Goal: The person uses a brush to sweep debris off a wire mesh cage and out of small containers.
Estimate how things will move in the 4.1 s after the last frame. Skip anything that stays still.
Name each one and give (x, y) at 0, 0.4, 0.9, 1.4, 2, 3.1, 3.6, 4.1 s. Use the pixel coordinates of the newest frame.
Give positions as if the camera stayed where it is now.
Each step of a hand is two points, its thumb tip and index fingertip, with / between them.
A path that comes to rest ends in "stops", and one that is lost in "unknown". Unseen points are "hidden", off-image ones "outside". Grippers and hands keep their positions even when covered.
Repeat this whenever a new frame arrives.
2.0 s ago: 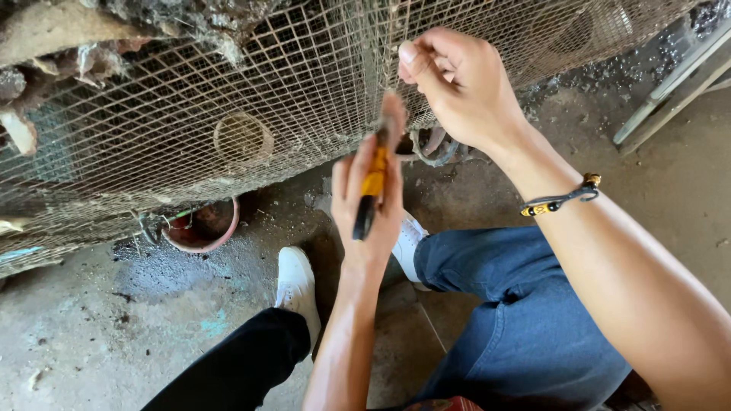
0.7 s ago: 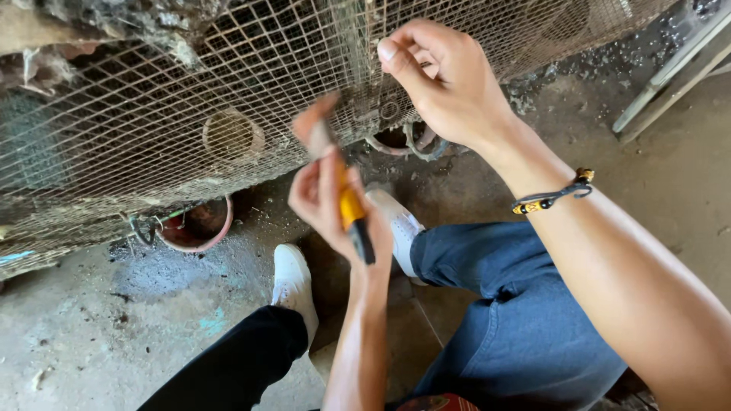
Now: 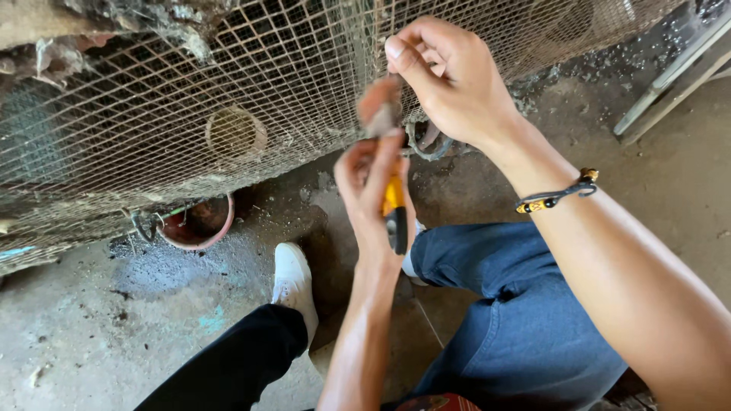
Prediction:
paintbrush with yellow and black handle: (388, 160) (380, 158) (375, 155) (375, 162) (366, 166) (222, 192) (302, 191) (243, 200)
left hand: (407, 167)/(394, 136) (397, 168)/(385, 136) (385, 164)/(374, 133) (386, 163)/(373, 135) (380, 166)/(362, 134) (245, 181)/(188, 172) (319, 198)/(289, 176) (255, 195)/(224, 185)
right hand: (389, 51)/(390, 63) (390, 53)/(391, 66) (388, 53)/(391, 64) (390, 53)/(391, 62) (417, 60)/(395, 55) (424, 64)/(394, 60) (383, 66)/(374, 61) (381, 71)/(374, 64)

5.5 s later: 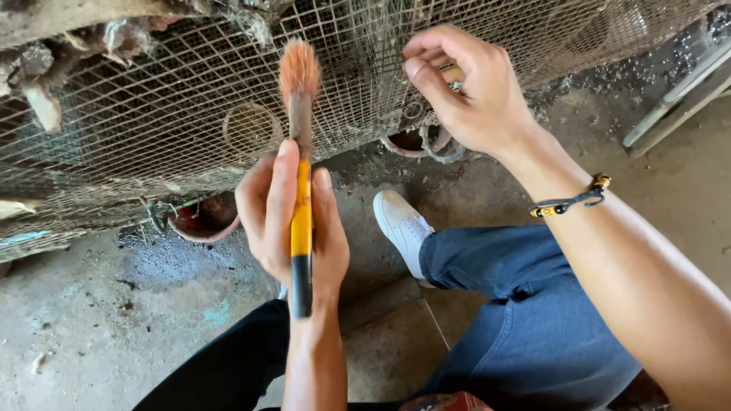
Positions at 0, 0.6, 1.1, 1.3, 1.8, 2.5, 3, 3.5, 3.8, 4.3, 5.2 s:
paintbrush with yellow and black handle: (302, 171) (291, 177) (291, 184) (291, 166) (223, 202) (246, 194) (226, 200) (189, 207) (312, 181) (315, 187) (318, 184)
left hand: (317, 174)/(286, 150) (310, 182)/(274, 163) (309, 187)/(277, 173) (302, 169)/(278, 154) (235, 195)/(195, 190) (255, 185)/(260, 180) (239, 193)/(211, 188) (204, 203)/(160, 203) (326, 186)/(301, 164) (326, 196)/(306, 174) (325, 185)/(309, 169)

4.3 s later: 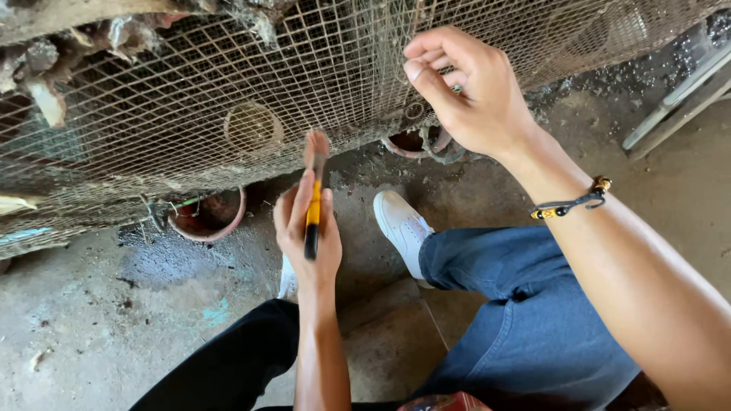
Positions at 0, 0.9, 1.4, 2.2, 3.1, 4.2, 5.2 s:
paintbrush with yellow and black handle: (315, 188) (318, 185) (326, 177) (270, 195) (299, 179) (337, 200) (294, 190)
left hand: (326, 197)/(307, 175) (325, 186)/(309, 170) (335, 184)/(316, 168) (281, 201)/(254, 186) (311, 183)/(286, 165) (352, 194)/(357, 189) (271, 223)/(290, 190)
right hand: (410, 69)/(405, 60) (409, 71)/(403, 60) (411, 72)/(406, 62) (411, 70)/(406, 60) (410, 71)/(405, 63) (410, 70)/(403, 68) (407, 174)/(414, 173)

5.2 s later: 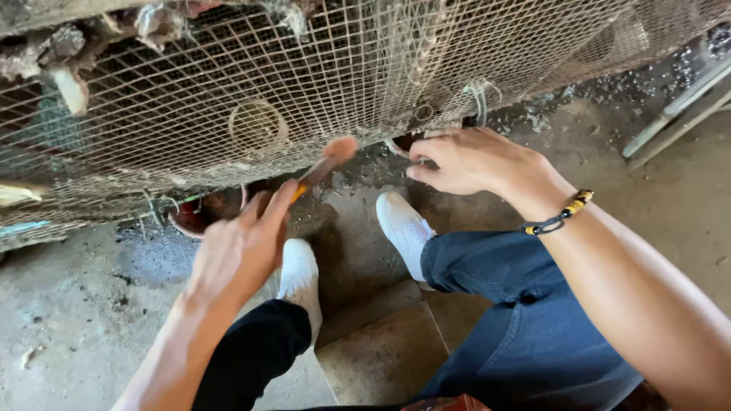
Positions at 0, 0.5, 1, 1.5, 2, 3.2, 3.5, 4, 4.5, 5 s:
paintbrush with yellow and black handle: (300, 188) (277, 168) (264, 177) (288, 176) (357, 172) (355, 172) (346, 170) (361, 175) (369, 173) (371, 172)
left hand: (276, 221)/(296, 188) (251, 198)/(269, 173) (246, 196)/(241, 185) (277, 209)/(285, 183) (385, 270)/(375, 230) (207, 242)/(205, 230) (257, 218)/(257, 204) (217, 240)/(214, 232) (232, 242)/(230, 236) (215, 244)/(212, 239)
right hand: (414, 175)/(420, 174) (420, 173)/(424, 169) (406, 158)/(400, 126) (394, 164)/(398, 136) (346, 183)/(352, 182) (355, 194)/(369, 185) (352, 184)/(343, 187) (365, 191)/(357, 188) (375, 181)/(366, 186) (375, 181)/(367, 183)

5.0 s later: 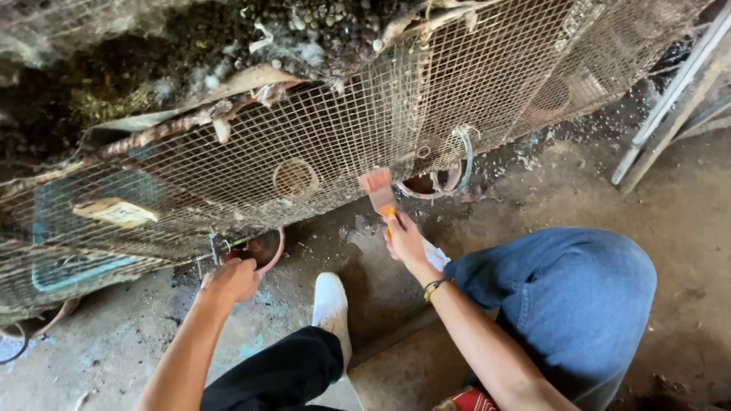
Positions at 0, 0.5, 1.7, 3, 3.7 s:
paintbrush with yellow and black handle: (386, 208) (389, 213) (376, 210) (378, 202) (373, 198)
right hand: (390, 215)/(383, 218) (393, 219)/(385, 226) (380, 220)/(375, 224) (383, 211)/(376, 217) (377, 207)/(368, 216)

